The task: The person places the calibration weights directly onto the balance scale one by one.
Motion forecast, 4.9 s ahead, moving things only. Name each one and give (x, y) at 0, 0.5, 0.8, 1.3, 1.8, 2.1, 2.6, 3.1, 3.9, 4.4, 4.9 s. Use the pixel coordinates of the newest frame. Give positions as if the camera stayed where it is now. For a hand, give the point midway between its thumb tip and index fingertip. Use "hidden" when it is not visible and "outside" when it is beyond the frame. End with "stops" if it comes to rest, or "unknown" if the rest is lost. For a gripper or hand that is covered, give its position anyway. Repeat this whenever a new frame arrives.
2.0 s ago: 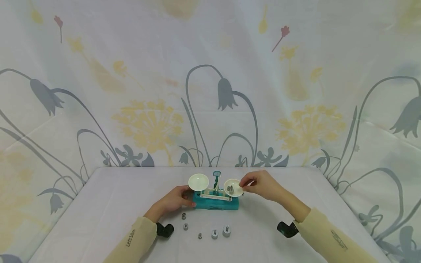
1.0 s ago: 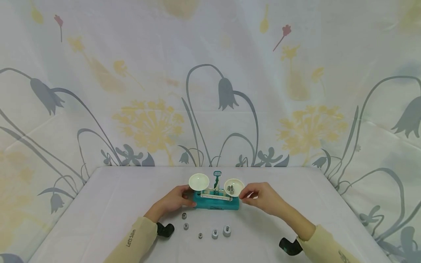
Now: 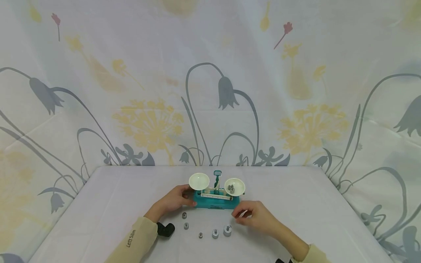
large silver calibration weight: (228, 231) (228, 231) (228, 231) (227, 232) (227, 231) (227, 232) (227, 231) (227, 231) (229, 226) (232, 221) (234, 217)
right hand: (236, 217) (232, 224) (231, 227) (229, 228) (228, 230) (228, 230) (228, 230) (228, 230) (230, 224) (233, 220) (234, 216)

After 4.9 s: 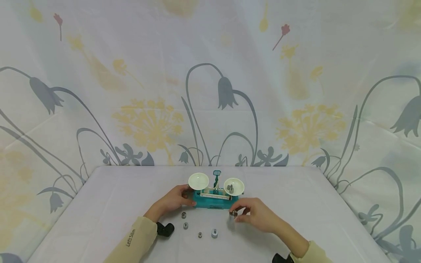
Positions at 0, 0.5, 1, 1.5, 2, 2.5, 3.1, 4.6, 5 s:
large silver calibration weight: (234, 216) (234, 210) (236, 203) (238, 195) (240, 188) (238, 187) stops
right hand: (233, 215) (234, 209) (236, 201) (239, 193) (241, 187) (239, 187) (237, 188) (241, 185) (245, 185)

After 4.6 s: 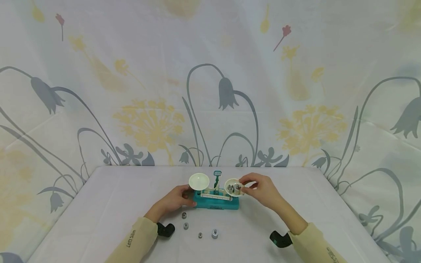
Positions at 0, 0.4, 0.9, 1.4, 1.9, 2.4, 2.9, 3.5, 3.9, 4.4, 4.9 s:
left hand: (199, 195) (199, 195) (199, 195) (199, 195) (199, 194) (199, 195) (199, 195) (199, 193) (195, 191) (190, 200) (189, 210)
right hand: (242, 185) (246, 185) (247, 189) (243, 195) (238, 196) stops

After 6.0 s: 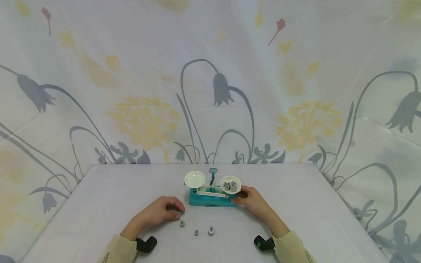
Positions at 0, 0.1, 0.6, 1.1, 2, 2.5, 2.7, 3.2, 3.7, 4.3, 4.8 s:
small dark metal calibration weight: (180, 214) (180, 214) (179, 214) (180, 214) (180, 211) (179, 208) (179, 205) (179, 199) (179, 193) (181, 188) (185, 182)
left hand: (185, 213) (185, 213) (183, 214) (184, 213) (183, 210) (183, 206) (184, 203) (183, 197) (183, 191) (185, 187) (189, 182)

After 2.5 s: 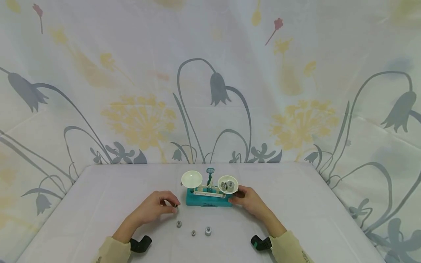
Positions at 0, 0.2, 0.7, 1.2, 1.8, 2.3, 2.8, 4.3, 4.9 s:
small dark metal calibration weight: (176, 208) (176, 205) (176, 199) (176, 193) (178, 188) (182, 183) (186, 179) (198, 180) (197, 180)
left hand: (180, 206) (181, 204) (180, 197) (180, 192) (182, 188) (186, 183) (190, 178) (201, 180) (202, 181)

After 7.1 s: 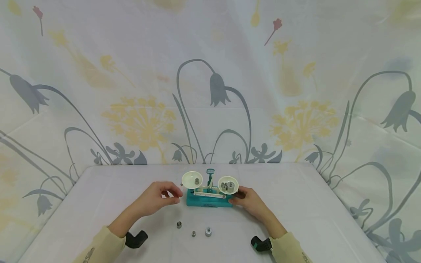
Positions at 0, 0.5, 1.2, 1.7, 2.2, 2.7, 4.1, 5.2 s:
small steel calibration weight: (179, 224) (179, 224) (179, 224) (179, 224) (179, 225) (179, 225) (180, 222) (177, 215)
left hand: (183, 197) (182, 206) (183, 215) (183, 219) (183, 222) (183, 223) (184, 220) (181, 214)

